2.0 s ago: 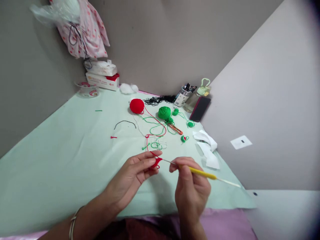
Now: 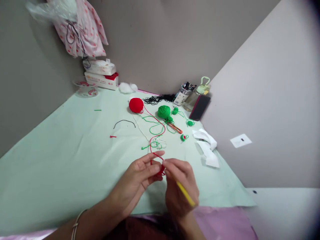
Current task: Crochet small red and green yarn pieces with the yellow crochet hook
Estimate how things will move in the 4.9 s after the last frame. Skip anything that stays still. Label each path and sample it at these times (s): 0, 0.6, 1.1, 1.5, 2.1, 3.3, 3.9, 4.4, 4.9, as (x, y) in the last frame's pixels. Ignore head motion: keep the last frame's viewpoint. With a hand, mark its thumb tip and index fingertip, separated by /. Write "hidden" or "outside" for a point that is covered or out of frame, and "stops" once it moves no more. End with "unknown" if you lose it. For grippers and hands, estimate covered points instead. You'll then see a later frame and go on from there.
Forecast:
yellow crochet hook: (186, 193) (197, 176) (200, 167) (200, 182) (204, 176) (204, 177) (204, 178) stops
left hand: (164, 161)/(164, 151) (165, 163)/(164, 147) (163, 162)/(165, 151) (168, 164)/(166, 152) (164, 163)/(162, 148) (165, 168)/(161, 146) (166, 169)/(160, 145) (167, 169)/(160, 145) (166, 170)/(157, 143)
right hand: (169, 170)/(162, 164) (174, 164)/(168, 163) (182, 165)/(172, 165) (177, 167)/(169, 165) (186, 169)/(177, 168) (185, 171)/(176, 171) stops

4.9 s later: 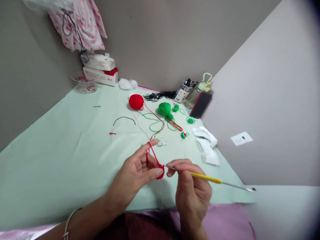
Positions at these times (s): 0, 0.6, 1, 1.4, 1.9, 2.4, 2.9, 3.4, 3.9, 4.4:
yellow crochet hook: (205, 177) (204, 175) (206, 177) (205, 177) (203, 196) (206, 186) (205, 185) (196, 191) (196, 184) (192, 188)
left hand: (166, 167)/(158, 140) (167, 167)/(162, 151) (166, 168)/(161, 166) (165, 168)/(161, 168) (167, 166)/(160, 163) (166, 163)/(158, 162) (165, 163)/(158, 164) (167, 165)/(160, 150) (165, 161)/(162, 148) (166, 166)/(162, 145)
right hand: (184, 169)/(175, 169) (186, 170)/(177, 170) (187, 169)/(178, 169) (184, 170)/(176, 169) (178, 175)/(169, 172) (184, 174)/(175, 171) (182, 173)/(173, 172) (173, 172)/(167, 169) (175, 169)/(169, 165) (169, 167)/(164, 163)

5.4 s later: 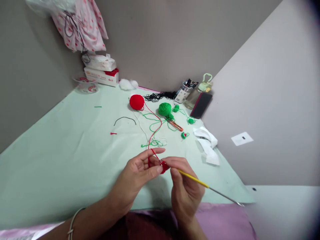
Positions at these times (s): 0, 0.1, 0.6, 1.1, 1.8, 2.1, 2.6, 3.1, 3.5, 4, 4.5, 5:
yellow crochet hook: (194, 179) (183, 193) (184, 188) (179, 188) (200, 168) (182, 195) (191, 183) (200, 171) (199, 181) (196, 170) (201, 179) (201, 190)
small red crochet piece: (165, 167) (160, 169) (161, 169) (161, 168) (160, 166) (162, 166) (164, 167) (158, 164) (159, 165) (166, 165) (161, 165) (161, 165)
left hand: (167, 164)/(165, 150) (166, 161)/(164, 149) (165, 160)/(162, 145) (166, 161)/(161, 142) (162, 158)/(162, 146) (166, 160)/(165, 150) (168, 161)/(166, 149) (162, 156)/(162, 148) (163, 157)/(164, 148) (167, 167)/(165, 148) (162, 160)/(161, 147) (162, 162)/(161, 149)
right hand: (168, 166)/(162, 164) (165, 169)/(159, 164) (167, 166)/(161, 162) (167, 164)/(162, 160) (180, 164)/(170, 163) (168, 170)/(162, 164) (168, 167)/(161, 163) (183, 164)/(175, 165) (177, 166)/(171, 162) (177, 162)/(171, 161) (179, 168)/(171, 167) (176, 173)/(167, 171)

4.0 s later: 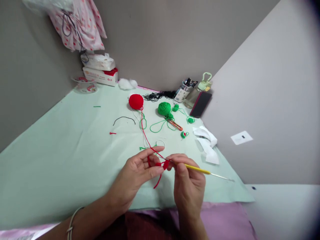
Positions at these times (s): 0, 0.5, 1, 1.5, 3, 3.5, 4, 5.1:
yellow crochet hook: (197, 169) (201, 178) (202, 189) (199, 191) (199, 173) (200, 178) (192, 201) (201, 176)
small red crochet piece: (166, 164) (161, 164) (160, 164) (160, 165) (157, 163) (157, 162) (156, 161) (155, 165)
left hand: (167, 166)/(165, 147) (162, 159)/(161, 146) (162, 161)/(161, 148) (160, 162)/(160, 149) (161, 157)/(160, 143) (160, 158)/(157, 143) (159, 159)/(158, 144) (159, 162)/(159, 144)
right hand: (176, 161)/(171, 161) (179, 167)/(171, 167) (176, 173)/(167, 170) (174, 173)/(165, 170) (177, 165)/(172, 163) (177, 168)/(170, 167) (166, 177)/(161, 171) (180, 168)/(174, 167)

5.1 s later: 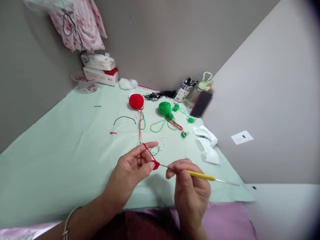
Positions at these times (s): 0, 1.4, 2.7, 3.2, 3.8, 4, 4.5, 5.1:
yellow crochet hook: (201, 175) (193, 160) (181, 133) (172, 134) (170, 133) (172, 134) (176, 131) (175, 133)
small red crochet piece: (155, 165) (162, 169) (160, 131) (155, 132) (155, 133) (157, 133) (163, 132) (158, 133)
left hand: (159, 161)/(159, 144) (166, 167)/(168, 151) (169, 134)/(161, 120) (160, 134)/(155, 122) (161, 137)/(158, 132) (162, 139)/(155, 140) (158, 143)/(155, 144) (153, 137)/(154, 137)
right hand: (180, 168)/(174, 167) (186, 158)/(177, 163) (163, 131)/(164, 130) (157, 134)/(158, 130) (156, 135)/(156, 131) (159, 134)/(159, 130) (165, 129)/(167, 129) (161, 136)/(161, 129)

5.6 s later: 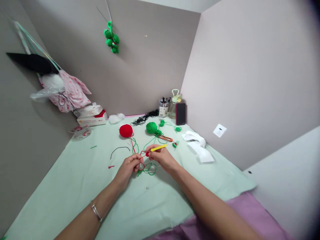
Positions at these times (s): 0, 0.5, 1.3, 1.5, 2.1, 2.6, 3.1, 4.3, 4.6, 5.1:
yellow crochet hook: (158, 148) (156, 151) (155, 162) (147, 169) (138, 166) (133, 167) (133, 174) stops
small red crochet piece: (147, 154) (144, 160) (143, 154) (141, 154) (139, 154) (138, 155) (140, 158) stops
left hand: (144, 156)/(145, 160) (146, 158)/(146, 156) (142, 153)/(145, 152) (146, 156)/(147, 152) (136, 151)/(138, 149) (136, 150)/(139, 148) (143, 157)/(144, 156) (141, 155)/(142, 155) stops
right hand: (148, 155)/(148, 151) (143, 159)/(146, 156) (146, 153)/(145, 156) (143, 156)/(141, 159) (145, 154)/(141, 151) (142, 154)/(144, 158) (144, 152)/(144, 157) (143, 156)/(142, 157) (143, 157)/(142, 158) (141, 158)/(140, 158)

